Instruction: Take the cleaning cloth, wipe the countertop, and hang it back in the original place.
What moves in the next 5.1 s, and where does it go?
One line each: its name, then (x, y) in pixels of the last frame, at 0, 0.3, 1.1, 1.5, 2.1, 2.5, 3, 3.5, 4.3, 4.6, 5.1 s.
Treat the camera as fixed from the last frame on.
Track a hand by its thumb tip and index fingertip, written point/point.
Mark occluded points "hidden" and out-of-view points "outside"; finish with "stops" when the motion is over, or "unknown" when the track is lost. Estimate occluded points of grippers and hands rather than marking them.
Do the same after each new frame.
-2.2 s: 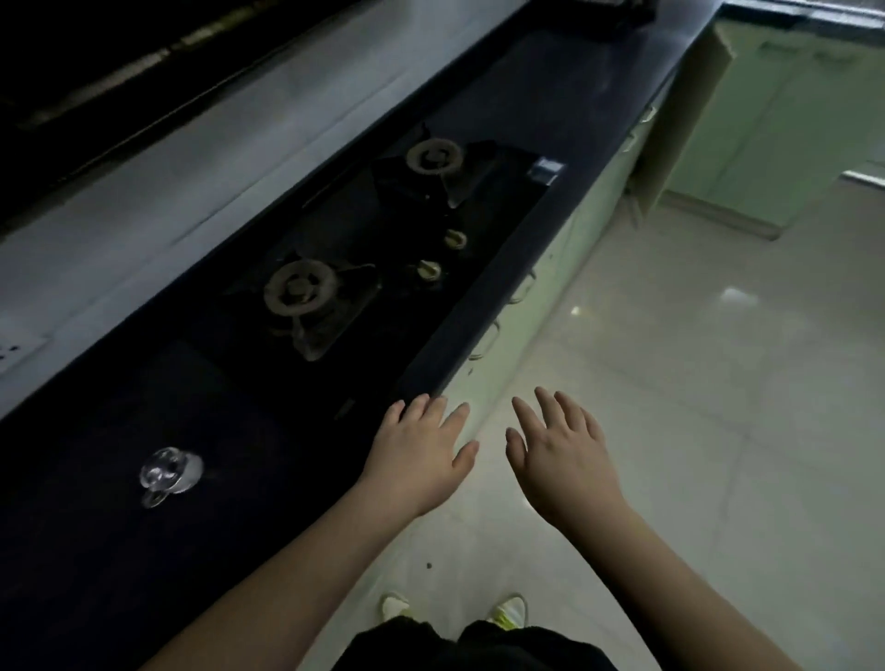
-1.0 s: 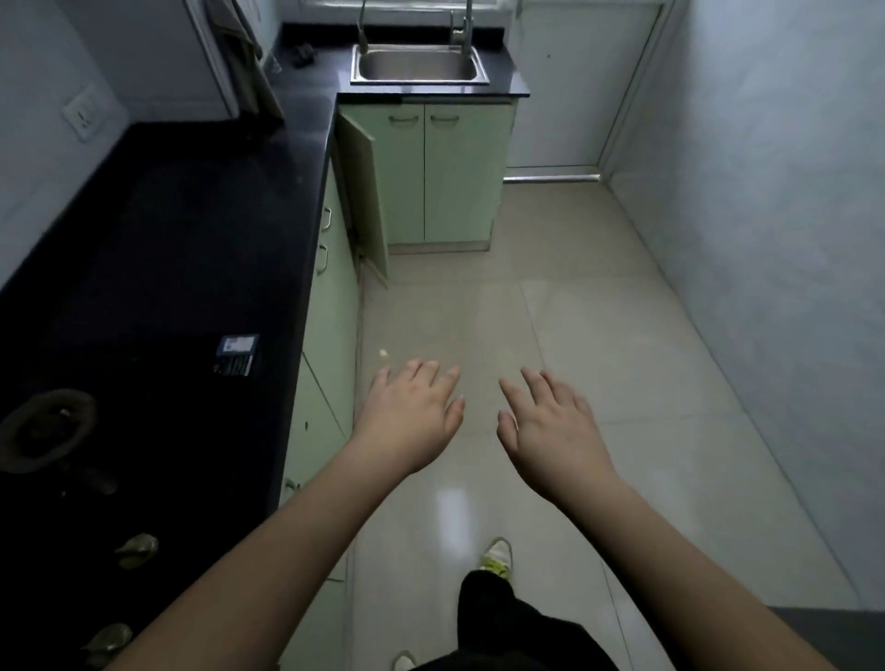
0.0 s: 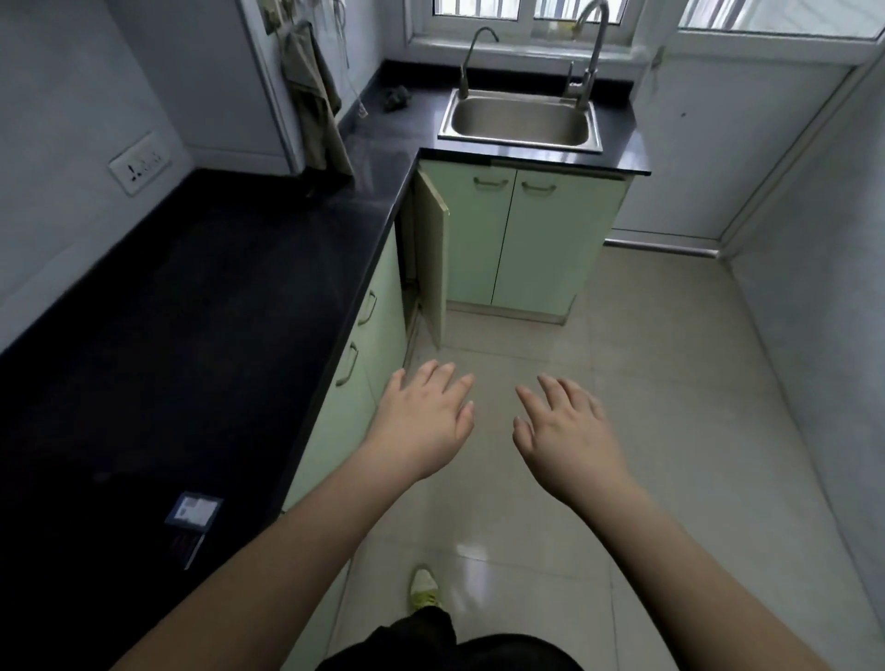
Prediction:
gray cleaning cloth: (315, 100) (315, 100) (315, 100) (315, 100) (315, 100) (315, 100) (316, 101) (324, 74) (321, 86) (324, 85) (319, 72)
left hand: (469, 396)/(467, 363) (444, 308)/(446, 283) (428, 175)/(423, 160) (381, 133)/(374, 119) (338, 84)/(320, 69) (324, 70)/(297, 39) (322, 63)/(300, 57) (326, 45)/(306, 30) (313, 46)/(300, 42) (299, 36)/(297, 39) (295, 26)/(293, 24)
right hand: (515, 414)/(519, 379) (488, 328)/(492, 303) (468, 187)/(466, 174) (406, 140)/(403, 128) (352, 90)/(350, 76) (327, 54)/(324, 47) (324, 49)/(325, 59) outside/(327, 4) (332, 18)/(329, 21) (326, 7)/outside outside

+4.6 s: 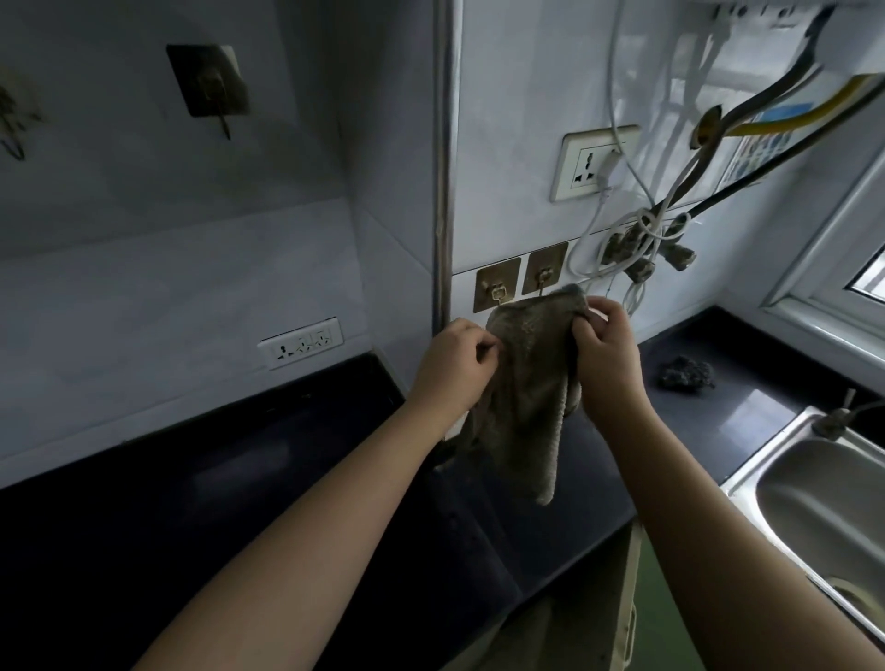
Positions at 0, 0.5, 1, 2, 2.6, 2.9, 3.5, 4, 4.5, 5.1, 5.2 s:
gray cleaning cloth: (530, 380) (526, 371) (446, 467) outside (129, 601) (82, 483) (152, 596) (151, 660) (162, 612) (176, 614) (176, 613)
left hand: (498, 345)/(499, 342) (501, 331)/(497, 330) (370, 422)/(373, 410) outside outside outside outside outside outside outside/(73, 625) outside/(76, 622)
right hand: (578, 320)/(578, 300) (597, 323)/(585, 296) (477, 410)/(446, 397) outside (163, 477)/(158, 477) (125, 404)/(123, 401) (213, 660)/(212, 647) outside (187, 517)/(181, 514) (129, 639)/(143, 590) (133, 634)/(146, 584)

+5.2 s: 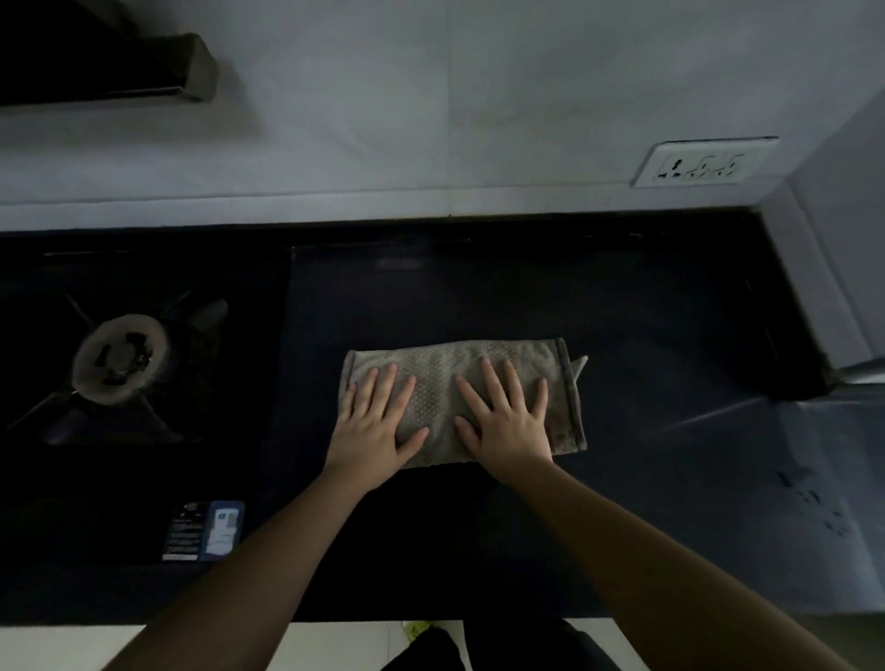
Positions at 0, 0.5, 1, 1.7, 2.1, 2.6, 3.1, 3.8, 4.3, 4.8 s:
gray cleaning cloth: (460, 400) (567, 353) (606, 425) (432, 494) (415, 426) (442, 312) (457, 300) (436, 489) (425, 538) (427, 534)
left hand: (423, 429)/(406, 378) (535, 367)/(515, 318) (562, 435)/(551, 379) (387, 523)/(373, 465) (376, 453)/(355, 402) (409, 334)/(394, 290) (423, 320)/(407, 280) (391, 515)/(375, 453) (378, 566)/(364, 493) (367, 545)/(368, 489)
right hand: (459, 417)/(465, 375) (572, 363)/(582, 325) (609, 441)/(627, 396) (430, 518)/(447, 461) (415, 443)/(424, 392) (445, 322)/(453, 284) (462, 310)/(472, 273) (439, 511)/(454, 453) (429, 559)/(447, 497) (438, 551)/(454, 495)

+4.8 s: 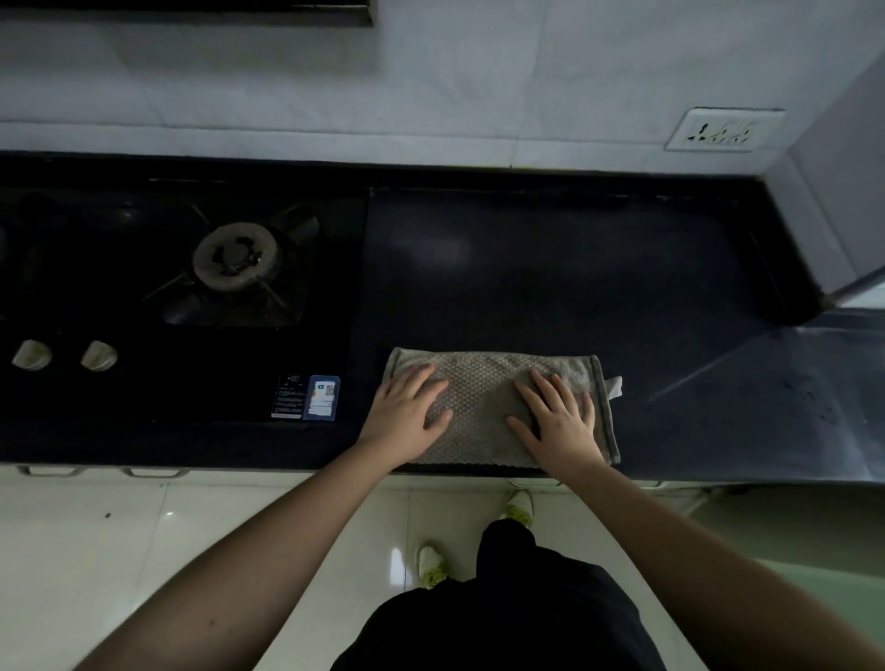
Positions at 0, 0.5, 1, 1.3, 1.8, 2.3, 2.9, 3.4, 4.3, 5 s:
gray cleaning cloth: (498, 407) (494, 411) (502, 409) (527, 391) (634, 404) (820, 445) outside outside outside outside
left hand: (450, 409)/(444, 375) (466, 380)/(470, 346) (499, 380)/(494, 362) (531, 354)/(531, 338) (690, 373)/(697, 367) (884, 418)/outside outside outside outside outside
right hand: (510, 416)/(518, 381) (570, 406)/(599, 376) (579, 410)/(593, 409) (601, 413)/(615, 416) (701, 391)/(705, 367) (855, 427)/(869, 380) outside outside outside outside

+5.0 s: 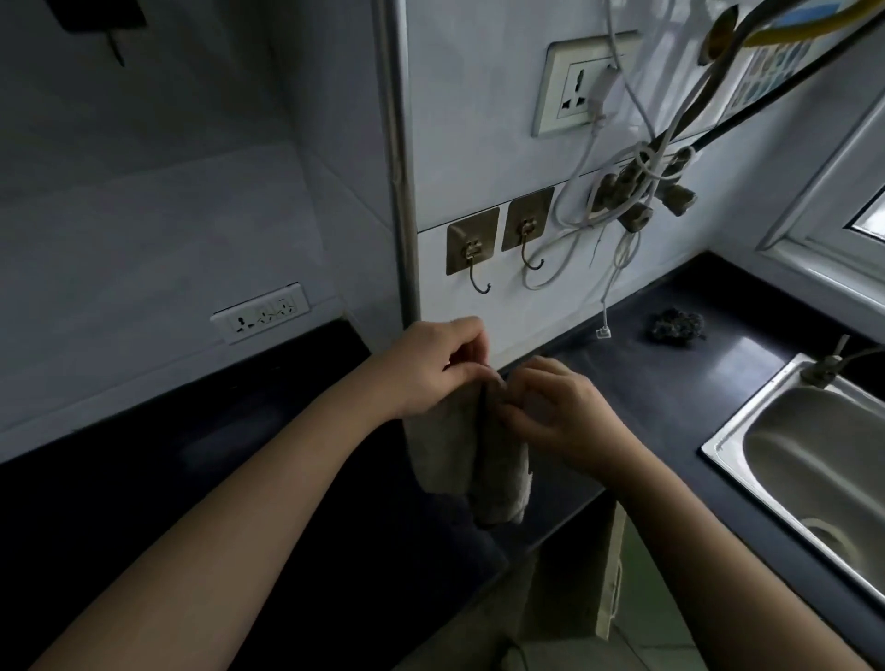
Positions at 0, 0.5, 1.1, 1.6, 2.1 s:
gray cleaning cloth: (473, 443) (518, 370) (511, 307) (514, 330) (515, 330)
left hand: (489, 371)/(481, 363) (494, 316)/(481, 305) (467, 265)/(472, 252) (474, 301)/(479, 279) (471, 315)/(455, 292)
right hand: (500, 410)/(512, 409) (553, 324)/(557, 323) (562, 218)/(559, 215) (552, 276)/(536, 271) (554, 309)/(546, 291)

